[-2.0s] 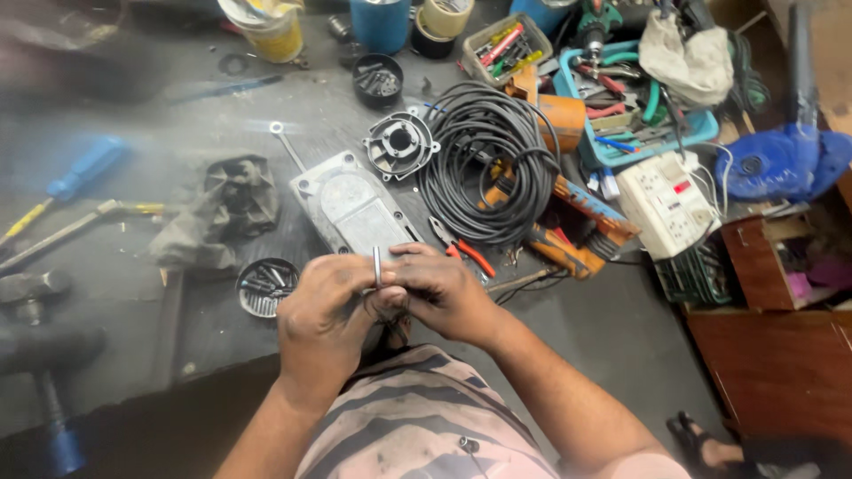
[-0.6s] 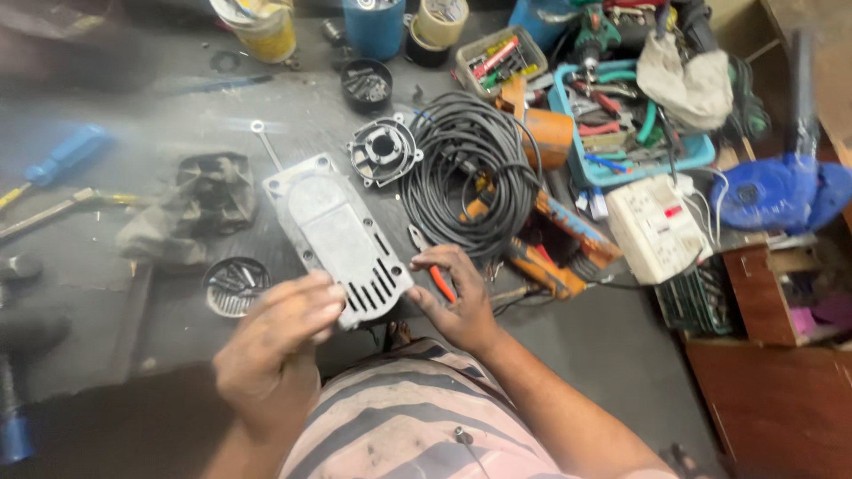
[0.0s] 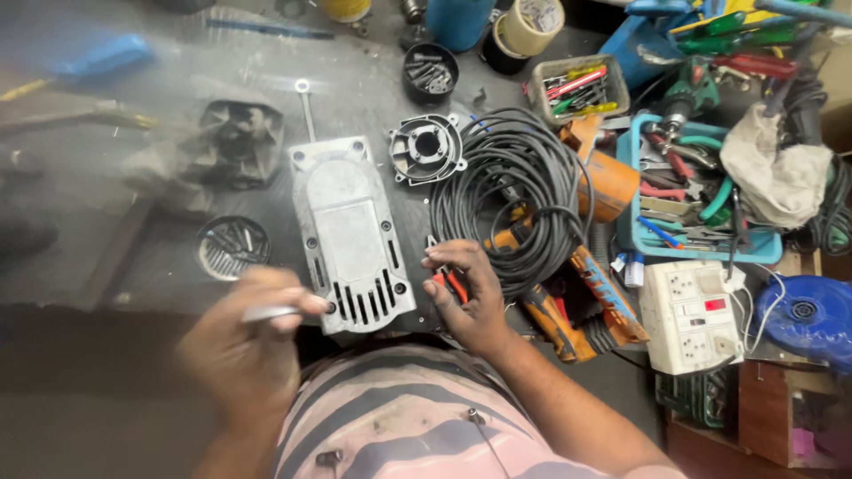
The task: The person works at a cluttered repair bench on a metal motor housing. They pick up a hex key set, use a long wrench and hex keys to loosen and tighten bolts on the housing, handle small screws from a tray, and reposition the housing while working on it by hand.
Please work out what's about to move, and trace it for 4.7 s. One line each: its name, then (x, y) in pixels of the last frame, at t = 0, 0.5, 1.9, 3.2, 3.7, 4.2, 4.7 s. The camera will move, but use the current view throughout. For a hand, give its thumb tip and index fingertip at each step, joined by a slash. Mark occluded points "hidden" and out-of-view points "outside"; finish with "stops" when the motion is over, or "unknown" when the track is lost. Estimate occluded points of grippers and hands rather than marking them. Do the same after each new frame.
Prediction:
silver hex key: (270, 314) (318, 304) (301, 309) (315, 304) (342, 323) (316, 321) (336, 312)
left hand: (301, 291)/(318, 279) (336, 320)/(308, 302) (315, 309)/(312, 292) (340, 310)/(317, 276) (321, 336)/(353, 297) (337, 355)/(321, 317) (306, 338)/(316, 303)
right hand: (424, 285)/(428, 259) (328, 319)/(321, 308) (329, 319)/(319, 304) (323, 318)/(329, 295) (336, 321)/(321, 311) (333, 324)/(331, 304) (336, 322)/(321, 300)

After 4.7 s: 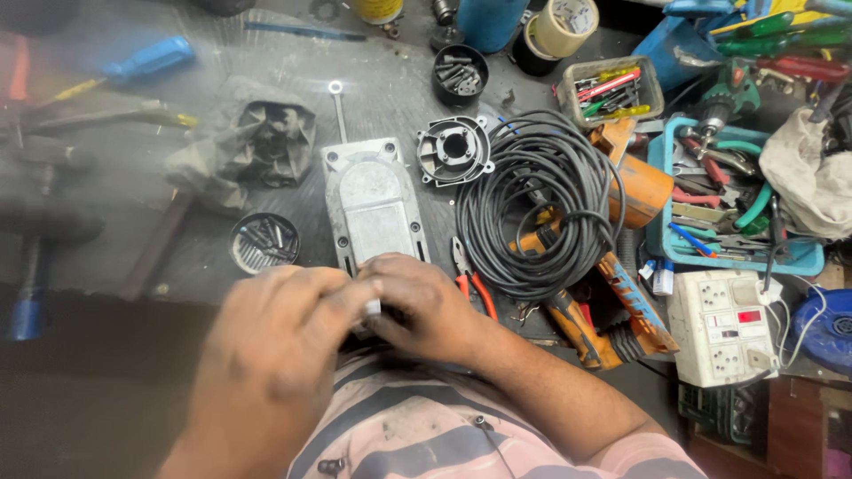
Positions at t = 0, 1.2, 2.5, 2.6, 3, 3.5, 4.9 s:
silver hex key: (373, 307) (325, 341) (378, 332) (376, 327) (368, 310) (359, 288) (314, 331)
left hand: (347, 331)/(357, 298) (304, 319)/(348, 309) (348, 345)/(364, 321) (343, 345)/(357, 327) (324, 311)/(350, 345) (360, 315)/(346, 303) (284, 349)/(314, 316)
right hand: (370, 317)/(357, 295) (368, 320)/(358, 300) (361, 320)/(368, 313) (360, 317)/(365, 311) (350, 326)/(360, 313) (353, 327)/(357, 313) (358, 321)/(370, 317)

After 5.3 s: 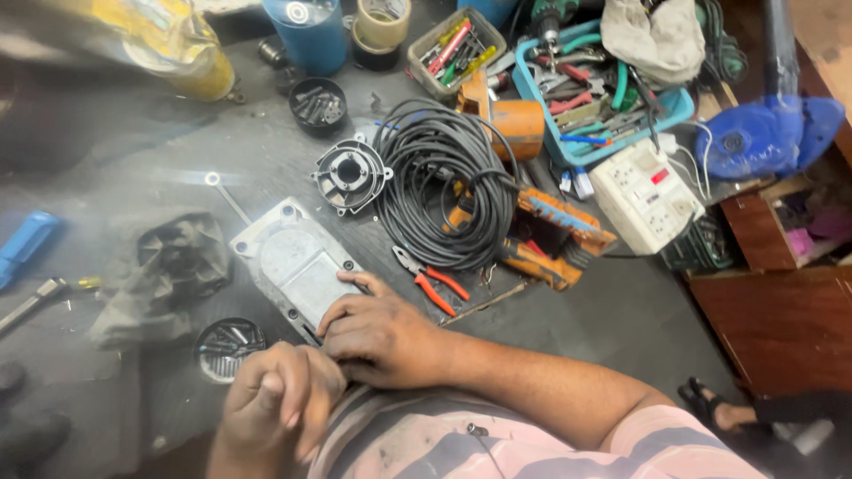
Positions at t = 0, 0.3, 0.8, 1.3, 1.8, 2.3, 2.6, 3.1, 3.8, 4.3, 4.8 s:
silver hex key: (306, 393) (315, 380) (395, 330) (347, 310) (401, 342) (412, 320) (393, 329) (405, 312) (409, 331) (413, 313) (413, 311)
left hand: (261, 391)/(281, 422) (299, 362)/(337, 380) (389, 318)/(394, 294) (388, 320)/(366, 291) (408, 313)/(414, 292) (404, 305)/(391, 293) (411, 314)/(394, 284) (391, 313)/(390, 281) (428, 338)/(377, 276) (374, 327)/(384, 305) (402, 333)/(409, 318)
right hand: (339, 368)/(334, 359) (350, 366)/(342, 359) (406, 303)/(389, 301) (386, 319)/(398, 300) (404, 329)/(388, 310) (395, 321)/(391, 302) (392, 317)/(387, 301) (393, 313)/(382, 305) (394, 321)/(383, 302) (386, 325)/(395, 305) (390, 322)/(391, 310)

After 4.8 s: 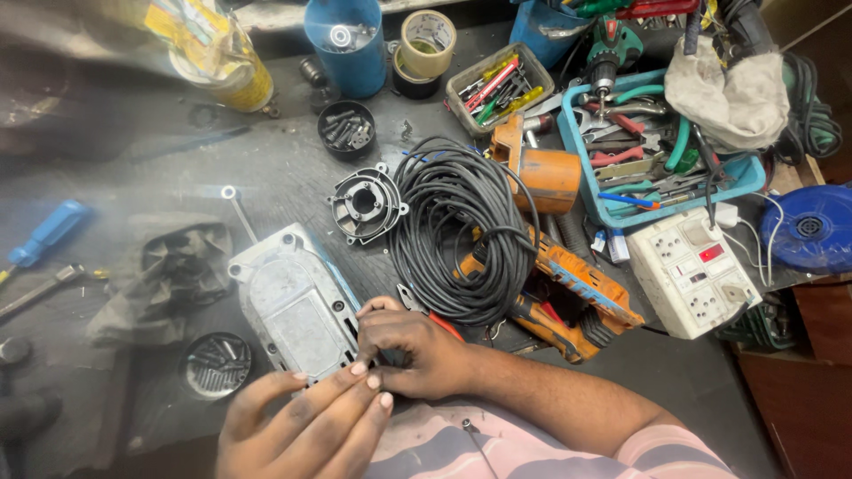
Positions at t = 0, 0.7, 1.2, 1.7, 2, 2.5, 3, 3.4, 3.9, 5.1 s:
silver hex key: (386, 384) (387, 381) hidden hidden hidden hidden hidden (360, 378) hidden (367, 390)
left hand: (365, 413)/(374, 398) (358, 408)/(357, 376) (347, 411)/(348, 389) (361, 390)/(381, 417) (360, 423)/(365, 393) (331, 380)/(377, 381) (350, 425)/(357, 392) (362, 388)/(358, 377) stops
right hand: (367, 384)/(369, 371) (367, 383)/(373, 368) (370, 377)/(364, 370) (364, 391)/(371, 379) (362, 389)/(359, 368) (366, 381)/(369, 362) (375, 367)/(382, 349) (378, 369)/(330, 369) (338, 398)/(367, 383) (380, 407)/(431, 387)

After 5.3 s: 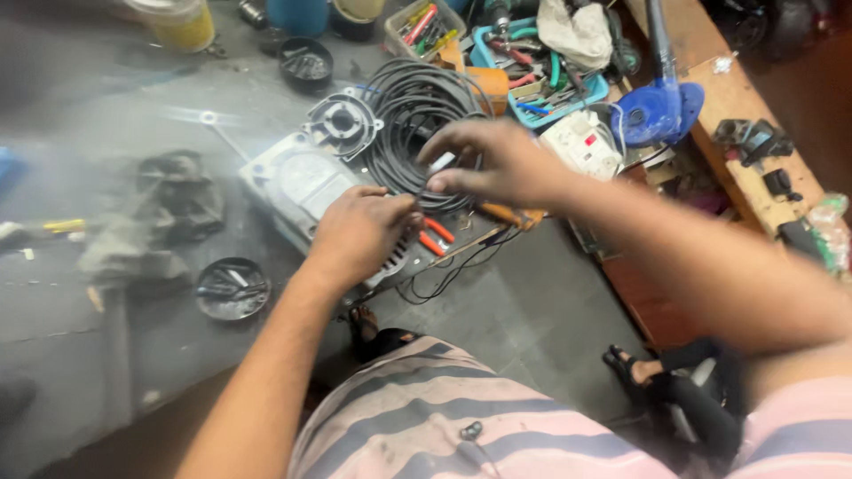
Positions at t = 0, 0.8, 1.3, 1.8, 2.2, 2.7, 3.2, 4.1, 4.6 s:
silver hex key: (439, 165) (384, 161) (351, 151) (344, 155) (348, 158) (365, 165) (362, 161) (375, 172) (381, 195)
grey metal motor housing: (324, 209) (331, 212) (329, 218) stops
left hand: (408, 217)/(405, 213) (374, 211)/(331, 179) (369, 214)/(314, 177) (369, 219)/(315, 182) (369, 220)/(315, 183) (369, 222)/(317, 183) (370, 222)/(319, 182) (375, 277)/(341, 167) (372, 289)/(339, 179)
right hand: (430, 195)/(426, 165) (419, 141)/(389, 144) (355, 122)/(346, 135) (347, 130)/(335, 147) (359, 125)/(340, 141) (389, 134)/(362, 145) (382, 138)/(359, 144) (392, 163)/(404, 153) (397, 198)/(410, 209)

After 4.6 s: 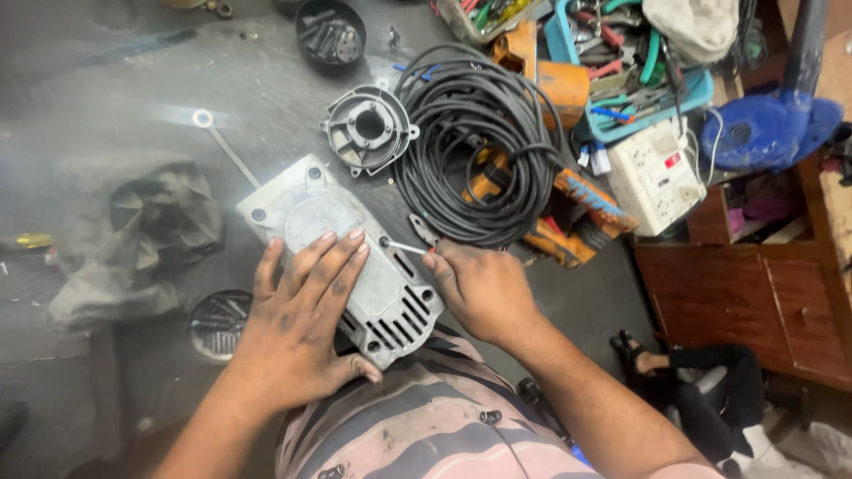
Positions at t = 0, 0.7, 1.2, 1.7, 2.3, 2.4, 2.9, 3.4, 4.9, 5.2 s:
silver hex key: (409, 249) (411, 264) (411, 247) (418, 219) (387, 202) (389, 203) (403, 206) (413, 216) (397, 237) (397, 240)
left hand: (383, 383)/(357, 248) (381, 386)/(359, 255) (382, 285)/(351, 239) (386, 273)/(343, 225) (386, 270)/(352, 225) (386, 270)/(354, 224) (392, 276)/(384, 224) (399, 279)/(396, 233) (417, 310)/(372, 248) (406, 329)/(361, 292)
right hand: (427, 260)/(442, 266) (410, 298)/(436, 273) (438, 266)/(439, 274) (454, 197)/(439, 190) (405, 178)/(395, 169) (407, 177)/(395, 169) (431, 187)/(418, 177) (450, 208)/(439, 195) (411, 241)/(409, 235) (411, 241)/(369, 205)

